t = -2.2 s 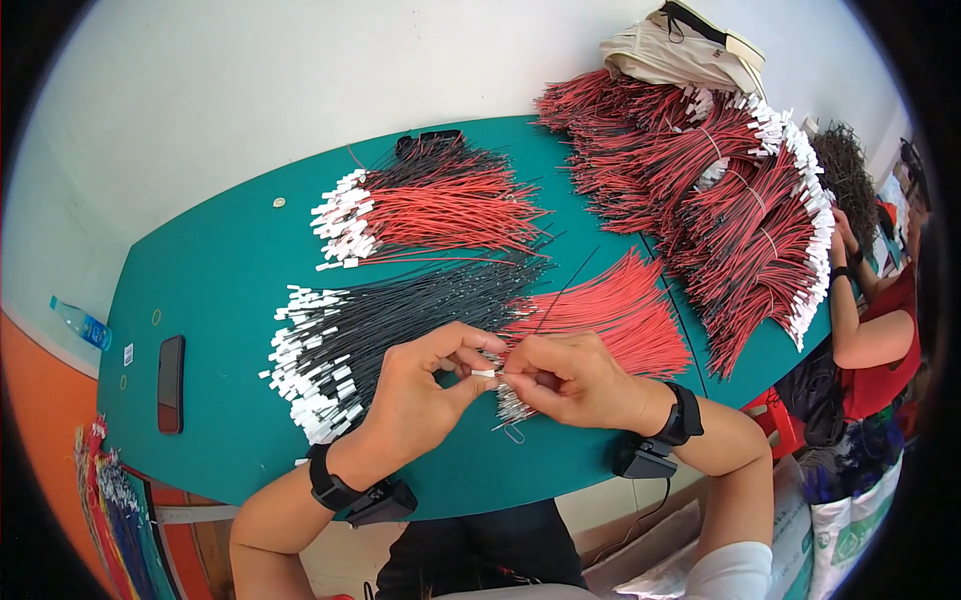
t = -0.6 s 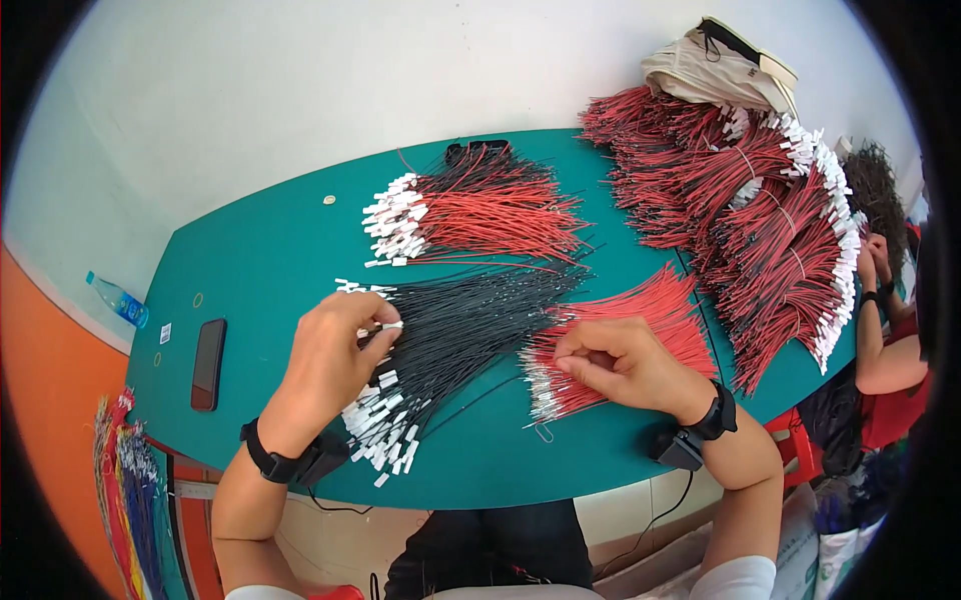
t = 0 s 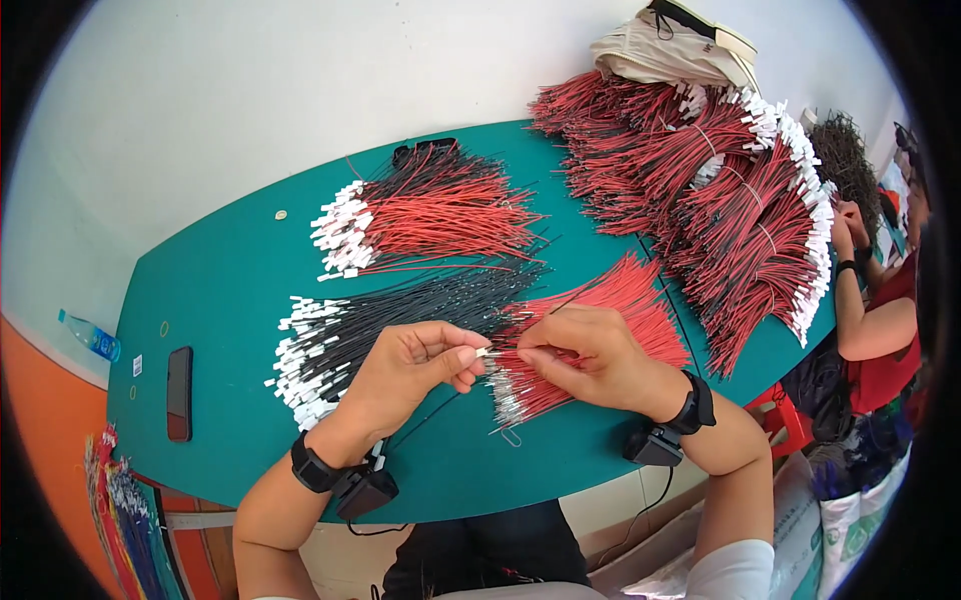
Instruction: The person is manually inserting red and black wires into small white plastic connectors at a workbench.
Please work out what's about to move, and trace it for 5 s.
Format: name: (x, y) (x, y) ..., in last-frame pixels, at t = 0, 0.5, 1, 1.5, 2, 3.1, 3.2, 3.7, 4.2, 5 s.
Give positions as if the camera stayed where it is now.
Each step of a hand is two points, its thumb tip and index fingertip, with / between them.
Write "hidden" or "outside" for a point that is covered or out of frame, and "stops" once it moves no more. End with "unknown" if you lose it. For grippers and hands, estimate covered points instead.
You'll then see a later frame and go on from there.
black wire with white connector: (550, 312) (551, 313) (543, 315) (546, 314) hidden (551, 307) (549, 307) (536, 313) (539, 309) (422, 270)
red wire: (583, 345) (581, 350) (578, 352) (578, 353) (577, 355) (577, 361) (576, 361) (573, 365) (555, 330) (422, 269)
right hand: (527, 358)/(526, 351) (528, 360)/(525, 353) (523, 366)/(520, 359) (523, 365)/(523, 358) (523, 366)/(524, 358) (521, 379)/(524, 373) (519, 379)/(523, 373) (516, 385)/(513, 380) (538, 344)/(537, 334) (543, 376)/(544, 368)

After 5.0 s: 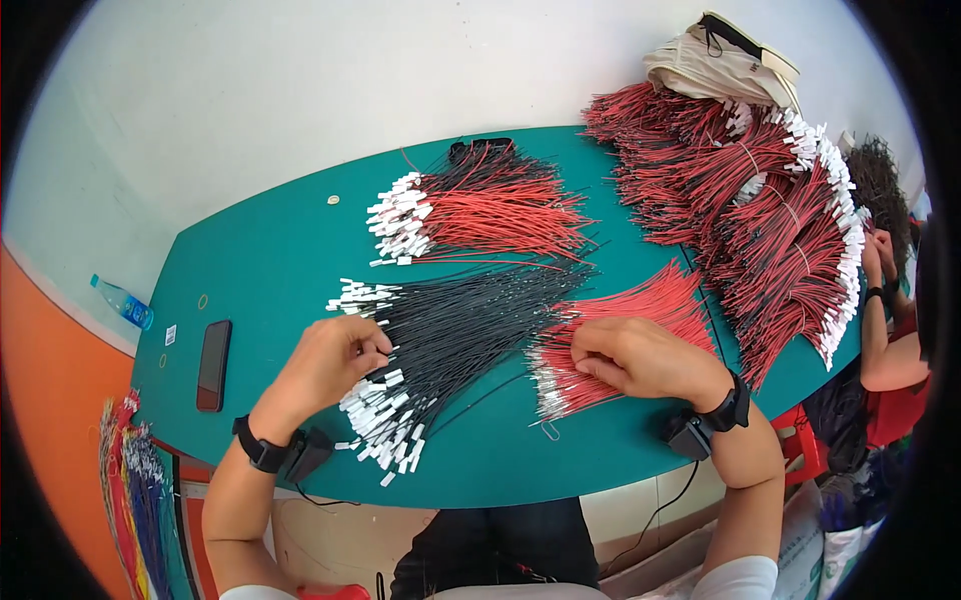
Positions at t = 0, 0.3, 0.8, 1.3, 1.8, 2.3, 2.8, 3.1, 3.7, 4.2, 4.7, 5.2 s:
black wire with white connector: hidden (464, 317) (496, 285) (572, 310) (475, 394) (474, 401) (557, 315) (604, 332) (619, 336) (631, 355) (625, 346) (621, 344)
red wire: hidden (632, 340) (636, 333) (627, 339) (623, 348) (623, 354) (626, 354) (625, 360) (624, 361) stops
left hand: (379, 362)/(379, 353) (378, 358)/(380, 349) (439, 306)/(439, 302) (528, 342)/(543, 309) (523, 360)/(527, 310) (523, 364)/(532, 327) (523, 364)/(530, 360) (521, 373)/(527, 358) stops
right hand: (586, 374)/(587, 367) (586, 376)/(587, 369) (581, 352)/(583, 346) (576, 348)/(574, 345) (574, 357)/(578, 356) (571, 366)/(574, 364) (574, 364)/(577, 363) (570, 370)/(569, 370) (569, 372)/(567, 367) (570, 374)/(575, 375) (565, 371)/(564, 376) (559, 372)/(556, 376)

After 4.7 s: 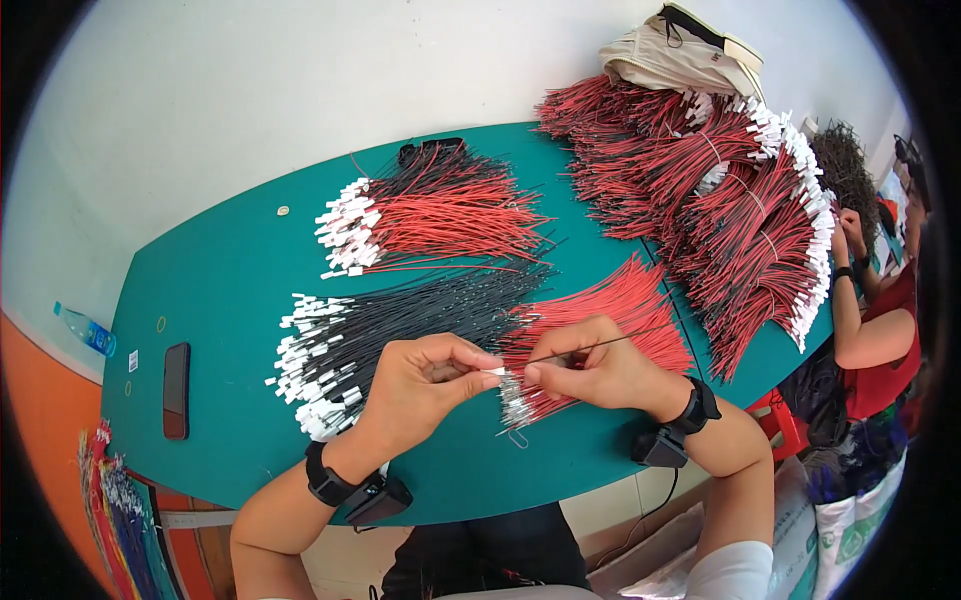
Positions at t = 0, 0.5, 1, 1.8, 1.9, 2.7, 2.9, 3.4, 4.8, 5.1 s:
black wire with white connector: (589, 346) (584, 344) (585, 363) (441, 271) stops
red wire: (593, 366) (589, 370) (589, 380) (441, 265) stops
black wire with white connector: hidden hidden hidden hidden hidden (407, 312) (421, 396) (546, 319) stops
red wire: hidden hidden hidden hidden hidden (602, 333) (599, 338) (586, 347) (585, 357) (585, 358)
left hand: (493, 381)/(493, 366) (490, 384)/(493, 370) (495, 390)/(497, 379) (321, 313)/(318, 297) (328, 338)/(325, 321) (347, 349)/(342, 343) (447, 335)/(448, 331) (479, 361)/(483, 352) (488, 372)/(495, 374) (490, 374)/(496, 374)
right hand: (527, 378)/(527, 383) (521, 379)/(519, 383) (517, 391)/(514, 394) (552, 376)/(551, 364) (554, 382)/(553, 369) (546, 362)/(548, 353) (543, 353)/(545, 348) (539, 364)/(540, 358) (537, 371)/(537, 361) (537, 372)/(536, 362)

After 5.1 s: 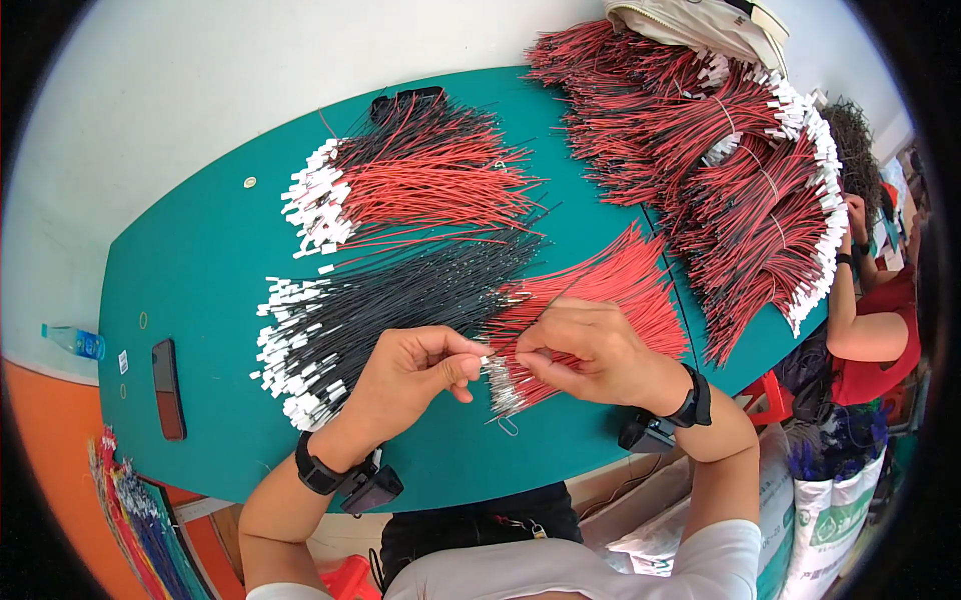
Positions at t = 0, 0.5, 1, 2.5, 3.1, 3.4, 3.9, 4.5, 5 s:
black wire with white connector: hidden hidden hidden (393, 329) (409, 387) (426, 399) (425, 404) (423, 405) (530, 313)
red wire: hidden hidden hidden (590, 317) (597, 338) (590, 331) (587, 335) (586, 341) (586, 347)
left hand: (479, 362)/(485, 359) (487, 372)/(493, 365) (486, 370)/(493, 363) (323, 377)/(318, 370) (438, 326)/(442, 315) (469, 350)/(477, 335) (470, 359)/(476, 345) stops
right hand: (528, 360)/(528, 352) (516, 374)/(520, 365) (514, 374)/(512, 363) (539, 348)/(540, 339) (544, 355)/(545, 347) (534, 345)/(535, 337) (531, 348)/(533, 341) (531, 358)/(533, 349) (528, 362)/(531, 356)

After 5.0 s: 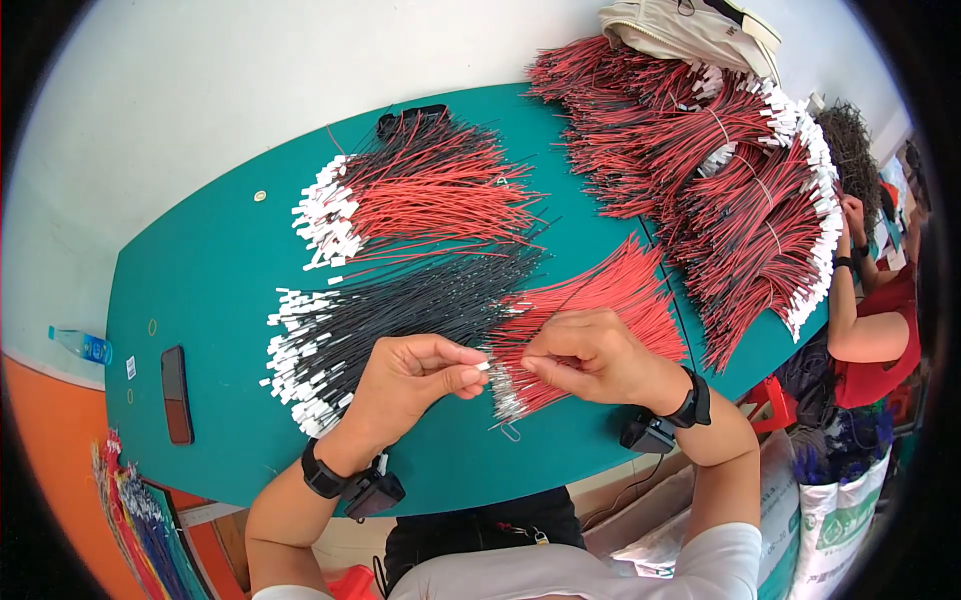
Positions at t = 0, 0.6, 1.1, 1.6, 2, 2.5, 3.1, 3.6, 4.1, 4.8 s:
black wire with white connector: (532, 322) (549, 311) (541, 308) (525, 287) (421, 211) hidden hidden hidden hidden hidden
red wire: (586, 354) (583, 362) (581, 369) (547, 309) (421, 216) hidden hidden hidden hidden hidden
black wire with white connector: hidden hidden hidden hidden hidden hidden hidden (390, 360) (408, 344) (414, 302)
left hand: (475, 372)/(482, 361) (481, 383)/(488, 369) (484, 387)/(490, 374) (446, 323)/(453, 309) (327, 204)/(317, 195) (365, 249)/(370, 151) (345, 246)/(357, 154) (336, 428)/(326, 410) (345, 411)/(340, 399) (332, 313)/(333, 307)
right hand: (529, 370)/(532, 364) (524, 378)/(521, 372) (518, 382)/(519, 379) (549, 334)/(546, 323) (566, 293)/(553, 260) (546, 318)/(533, 296) (541, 346)/(532, 332) (544, 369)/(542, 359) (546, 364)/(545, 354) (540, 339)/(536, 330)

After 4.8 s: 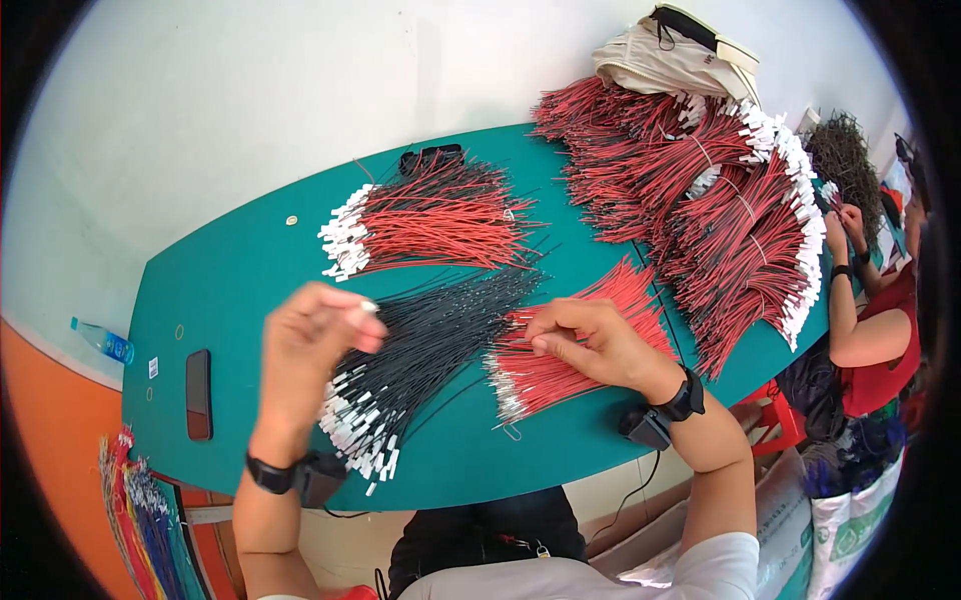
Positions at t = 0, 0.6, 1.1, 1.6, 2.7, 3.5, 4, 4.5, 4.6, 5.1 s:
black wire with white connector: (428, 307) (538, 317) (537, 323) (539, 322) (550, 315) (518, 277) hidden hidden hidden hidden
red wire: (593, 331) (577, 341) (575, 348) (575, 351) (575, 363) (532, 279) hidden hidden hidden hidden
left hand: (358, 313)/(360, 310) (479, 360)/(490, 354) (483, 369)/(493, 361) (484, 370)/(493, 364) (489, 382)/(498, 370) (453, 291)/(463, 284) (310, 240)/(314, 236) (334, 395)/(332, 390) (335, 395)/(332, 391) (310, 378)/(306, 370)
right hand: (536, 344)/(533, 336) (533, 355)/(530, 346) (532, 362)/(530, 356) (529, 363)/(527, 356) (525, 376)/(523, 370) (549, 328)/(543, 311) (546, 376)/(548, 367) (551, 372)/(552, 361) (547, 369)/(549, 360) (538, 351)/(537, 343)

